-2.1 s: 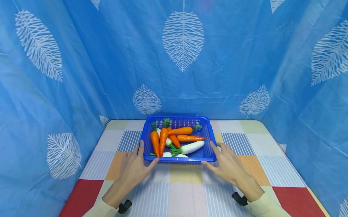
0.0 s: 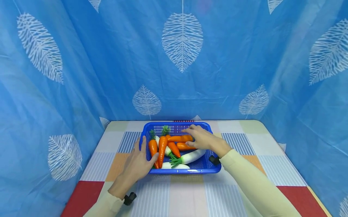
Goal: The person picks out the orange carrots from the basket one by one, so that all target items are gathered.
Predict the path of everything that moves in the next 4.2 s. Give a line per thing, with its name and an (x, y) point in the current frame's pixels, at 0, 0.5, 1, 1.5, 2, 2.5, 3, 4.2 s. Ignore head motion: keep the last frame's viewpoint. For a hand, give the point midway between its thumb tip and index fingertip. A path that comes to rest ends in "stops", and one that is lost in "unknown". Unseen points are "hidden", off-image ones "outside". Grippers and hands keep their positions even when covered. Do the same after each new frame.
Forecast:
orange carrot: (182, 139) (180, 138) (180, 137) (180, 130) (193, 124) (210, 129) (224, 135) (226, 149)
right hand: (184, 139) (179, 139) (179, 138) (180, 132) (193, 123) (210, 125) (223, 131) (226, 144)

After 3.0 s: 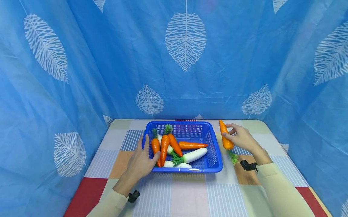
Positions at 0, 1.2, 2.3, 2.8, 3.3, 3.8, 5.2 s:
orange carrot: (226, 135) (228, 149) stops
orange carrot: (165, 148) (165, 148) (165, 148) (165, 148) (165, 148) (164, 151) (187, 131)
right hand: (226, 131) (229, 144) (205, 128) (177, 136) (163, 144) (164, 149) (190, 133)

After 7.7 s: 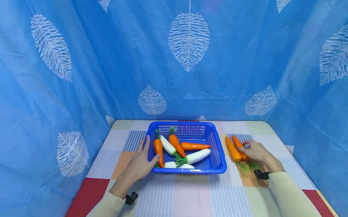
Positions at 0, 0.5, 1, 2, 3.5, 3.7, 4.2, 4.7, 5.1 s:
orange carrot: (159, 151) (159, 151) (159, 151) (159, 151) (159, 153) (159, 153) (157, 150) (161, 142) (167, 132)
right hand: (243, 148) (243, 148) (245, 147) (203, 134) (158, 152) (157, 152) (157, 147) (164, 142) (170, 136)

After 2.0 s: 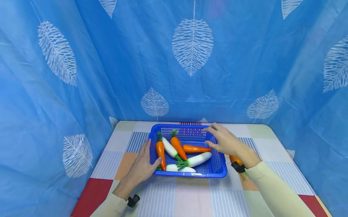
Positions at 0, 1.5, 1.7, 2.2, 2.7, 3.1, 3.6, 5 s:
orange carrot: (161, 154) (162, 155) (161, 155) (159, 153) (163, 145) (170, 136) (188, 128) (244, 135)
right hand: (205, 138) (160, 154) (159, 154) (159, 150) (166, 145) (173, 139) (191, 132) (246, 139)

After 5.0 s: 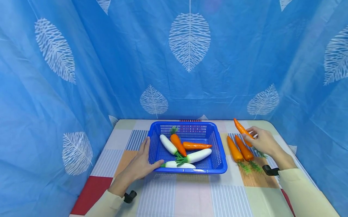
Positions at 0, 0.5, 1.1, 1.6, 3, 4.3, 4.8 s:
orange carrot: (244, 131) (250, 139) (251, 145) (250, 147) stops
right hand: (247, 135) (254, 141) (256, 146) (255, 148) (219, 130) (178, 145) (176, 145)

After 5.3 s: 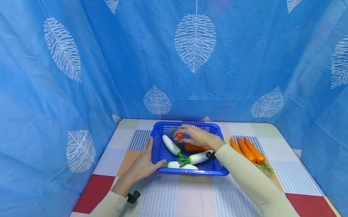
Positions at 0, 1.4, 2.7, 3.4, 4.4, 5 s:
orange carrot: (179, 136) (213, 117) (255, 130) (262, 144) (263, 150) (260, 146)
right hand: (177, 140) (213, 117) (255, 129) (264, 141) stops

